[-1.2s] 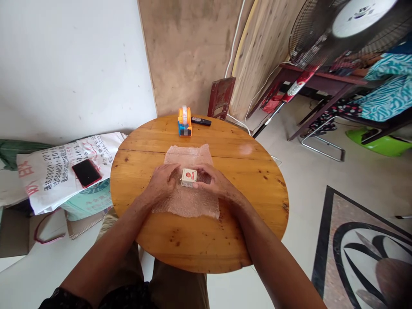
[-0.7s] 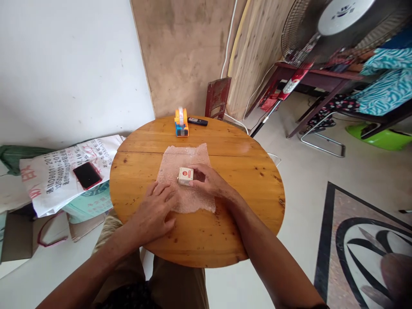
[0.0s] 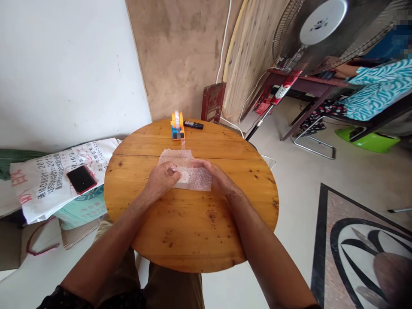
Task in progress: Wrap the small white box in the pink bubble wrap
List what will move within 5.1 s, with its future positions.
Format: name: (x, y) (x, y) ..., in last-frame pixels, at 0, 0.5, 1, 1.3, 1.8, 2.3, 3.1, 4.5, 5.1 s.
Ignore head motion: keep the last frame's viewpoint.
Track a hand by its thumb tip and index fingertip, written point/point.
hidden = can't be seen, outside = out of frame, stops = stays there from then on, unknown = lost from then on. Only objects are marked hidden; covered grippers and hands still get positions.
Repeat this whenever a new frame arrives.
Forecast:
left hand: (180, 173)/(177, 173) (180, 176)/(175, 178) (181, 175)/(176, 177) (180, 174)/(176, 177) (180, 174)/(176, 177) (177, 176)/(173, 177) (163, 176)/(156, 173) (166, 177)/(160, 179) (171, 176)/(166, 180)
right hand: (205, 162)/(191, 163) (189, 175)/(194, 177) (190, 173)/(195, 175) (193, 173)/(195, 171) (186, 180)/(184, 180) (183, 182)/(181, 179) (183, 182)/(178, 176) (182, 183)/(177, 178) (181, 182)/(177, 181)

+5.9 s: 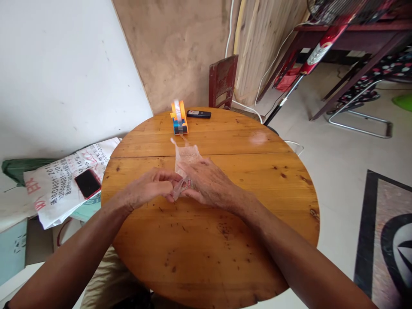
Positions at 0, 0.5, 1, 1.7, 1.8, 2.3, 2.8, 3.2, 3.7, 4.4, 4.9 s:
pink bubble wrap sheet: (187, 168) (195, 173) (195, 178) (187, 170) (185, 170) (185, 172) (182, 169) (182, 173) (185, 172) stops
left hand: (179, 191)/(184, 194) (185, 186)/(187, 187) (187, 186)/(190, 182) (189, 185)/(192, 182) (188, 184)/(192, 182) (182, 185)/(182, 167) (181, 188)/(185, 174) (182, 186)/(187, 174) (184, 186)/(187, 168) (183, 185)/(190, 180) (183, 186)/(191, 181)
right hand: (184, 190)/(178, 174) (202, 186)/(192, 168) (210, 178)/(221, 157) (193, 176)/(197, 162) (189, 175)/(193, 162) (188, 188)/(185, 165) (189, 193)/(179, 164) (194, 182)/(189, 161) (189, 167)/(186, 165) (196, 159)/(196, 155) (183, 154)/(189, 155)

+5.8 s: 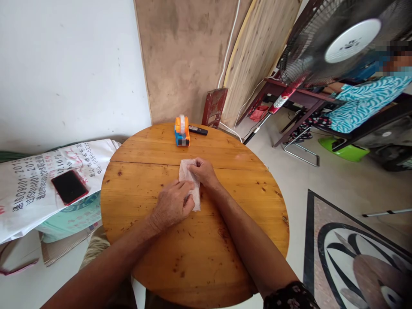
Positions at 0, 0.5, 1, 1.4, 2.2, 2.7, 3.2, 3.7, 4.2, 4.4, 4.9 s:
pink bubble wrap sheet: (190, 183) (190, 181) (190, 185) (189, 185) (187, 194) (184, 202) (185, 203) (188, 199) (185, 189) stops
left hand: (187, 195)/(194, 191) (187, 195)/(192, 188) (186, 194)/(188, 187) (185, 192)/(181, 179) (191, 192)/(181, 188) (186, 196)/(182, 192) (180, 209)/(184, 189) (187, 198)/(188, 189) (186, 177)/(188, 185) (191, 187)/(193, 183) (191, 190)/(192, 178)
right hand: (189, 167)/(195, 169) (190, 163)/(194, 164) (192, 174)/(196, 175) (192, 173)/(195, 173) (191, 192)/(190, 195) (193, 204)/(186, 206) (191, 208)/(186, 212) (193, 198)/(189, 195) (187, 196)/(191, 165) (189, 194)/(193, 164) (190, 197)/(193, 179)

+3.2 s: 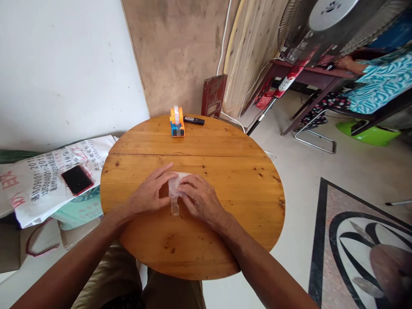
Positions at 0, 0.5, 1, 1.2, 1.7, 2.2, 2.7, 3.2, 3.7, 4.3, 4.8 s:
small white box with red logo: hidden hidden (177, 179) (178, 178) (177, 175) (179, 180) (179, 181) (183, 187) (183, 186) (180, 183) (181, 181)
pink bubble wrap sheet: (177, 188) (180, 184) (177, 175) (178, 175) (177, 172) (179, 178) (179, 178) (183, 185) (183, 184) stops
left hand: (173, 193)/(177, 176) (179, 183)/(181, 175) (177, 163)/(181, 172) (181, 171)/(186, 169) (181, 174)/(185, 164) (182, 180)/(185, 171) (183, 180)/(185, 171) (186, 190)/(188, 180) (186, 184)/(186, 178) (180, 178)/(184, 173) (179, 177)/(182, 175)
right hand: (182, 192)/(177, 195) (183, 182)/(179, 179) (179, 181)/(184, 152) (179, 178)/(185, 151) (182, 182)/(185, 165) (181, 188)/(181, 174) (194, 167)/(191, 160) (188, 174)/(185, 166) (185, 165)/(183, 169) (182, 171)/(176, 171) (183, 170)/(179, 173)

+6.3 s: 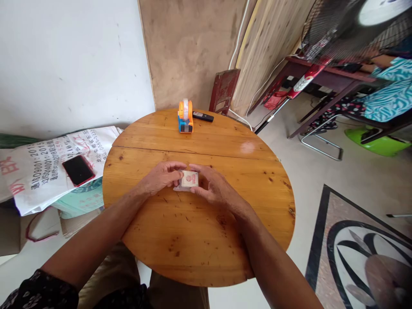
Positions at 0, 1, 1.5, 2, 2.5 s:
right hand: (193, 188)/(187, 166) (194, 189)/(186, 176) (194, 192)/(192, 163) (193, 187)/(190, 162) (195, 188)/(193, 164)

